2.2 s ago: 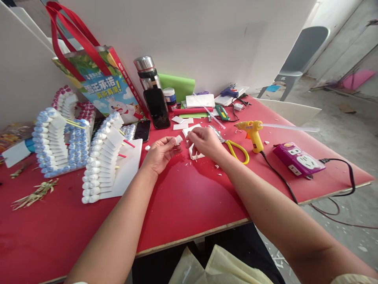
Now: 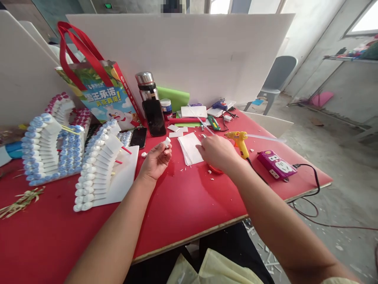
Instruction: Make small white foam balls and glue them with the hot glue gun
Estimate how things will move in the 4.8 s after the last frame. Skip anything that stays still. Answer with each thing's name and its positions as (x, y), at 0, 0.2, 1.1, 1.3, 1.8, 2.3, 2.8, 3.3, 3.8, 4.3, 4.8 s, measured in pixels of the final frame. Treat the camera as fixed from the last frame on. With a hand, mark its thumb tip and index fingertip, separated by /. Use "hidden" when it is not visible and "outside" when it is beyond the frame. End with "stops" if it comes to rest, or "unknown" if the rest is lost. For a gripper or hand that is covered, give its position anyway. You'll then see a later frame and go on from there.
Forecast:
yellow hot glue gun: (240, 140) (240, 140) (206, 125) (200, 134) (195, 140) stops
right hand: (200, 148)/(208, 155) (224, 154)/(241, 161) (201, 131)/(198, 133) (195, 140)/(194, 145) (191, 146)/(199, 158) (189, 149)/(200, 159) (189, 149)/(201, 158) (189, 150)/(204, 155) stops

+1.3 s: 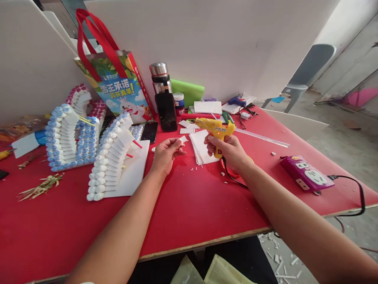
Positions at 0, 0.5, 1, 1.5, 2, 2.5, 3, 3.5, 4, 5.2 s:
yellow hot glue gun: (217, 131) (210, 138) (208, 140) (209, 140) (209, 141) (209, 141) (208, 141) (210, 140) (209, 141) (212, 138)
right hand: (210, 137)/(208, 142) (204, 144)/(212, 157) (202, 147)/(213, 159) (202, 148)/(214, 157) (202, 148)/(218, 155) (202, 148)/(219, 155) (201, 149)/(220, 155) (202, 148)/(220, 154) (202, 148)/(220, 155) (204, 145)/(218, 156)

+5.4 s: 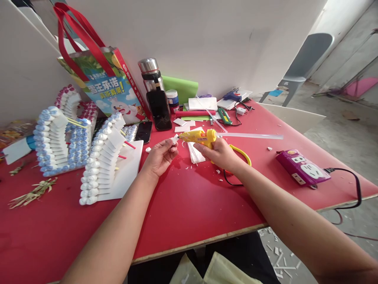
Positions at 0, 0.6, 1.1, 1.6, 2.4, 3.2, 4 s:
yellow hot glue gun: (202, 137) (202, 138) (202, 138) (202, 138) (202, 139) (203, 137) (256, 135)
left hand: (173, 140)/(173, 142) (176, 141)/(175, 143) (176, 139)/(174, 139) (175, 139)/(173, 140) (175, 140)/(173, 140) (175, 139)/(174, 140) (181, 143)/(180, 142)
right hand: (195, 146)/(213, 154) (195, 146)/(216, 152) (196, 147)/(215, 152) (195, 147)/(214, 153) (194, 148)/(214, 153) (196, 144)/(215, 152) (245, 138)/(253, 146)

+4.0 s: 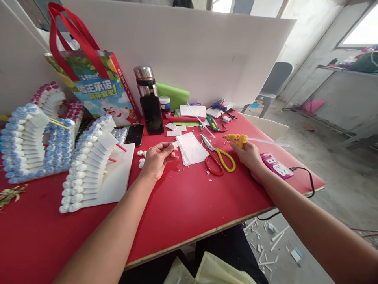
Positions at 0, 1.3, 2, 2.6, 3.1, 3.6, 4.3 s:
left hand: (176, 146)/(174, 146) (177, 147)/(175, 147) (181, 150)/(179, 150) stops
right hand: (231, 143)/(237, 150) (195, 150)/(197, 152) (186, 146)/(181, 147) (187, 147)/(181, 148) (188, 150)/(180, 149) (190, 153)/(177, 150) (191, 158)/(175, 150)

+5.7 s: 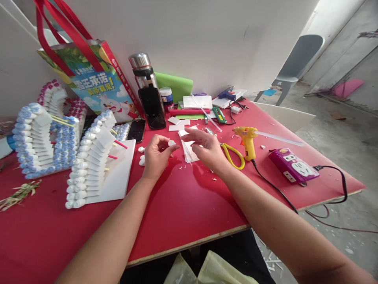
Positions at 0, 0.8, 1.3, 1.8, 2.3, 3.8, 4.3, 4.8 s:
small white foam piece: (172, 144) (178, 149) (177, 149) (178, 149) (181, 147) (180, 143) (180, 145) (180, 146)
left hand: (179, 146)/(170, 144) (179, 150)/(177, 148) (180, 150)/(176, 148) (183, 151)/(176, 148) (182, 149)/(186, 146) (180, 147)/(182, 140) (182, 148)/(184, 141) (181, 147)/(183, 144)
right hand: (194, 149)/(184, 131) (188, 132)/(197, 151) (179, 143)/(188, 156) (178, 143)/(189, 157) (179, 142)/(189, 155) (186, 136)/(193, 146) (179, 144)/(188, 150) (179, 148)/(186, 151)

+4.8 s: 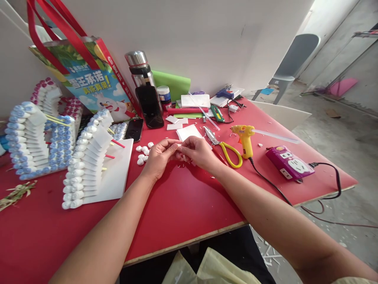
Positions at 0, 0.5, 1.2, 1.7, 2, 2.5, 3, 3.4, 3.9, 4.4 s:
scissors with red and yellow handles: (220, 146) (220, 146) (216, 148) (216, 145) (212, 151) (200, 164) (199, 164) (199, 166) (201, 167) (209, 164)
right hand: (177, 147)/(184, 150) (183, 143)/(185, 149) (224, 153)/(226, 153) (218, 154)/(221, 147) unknown

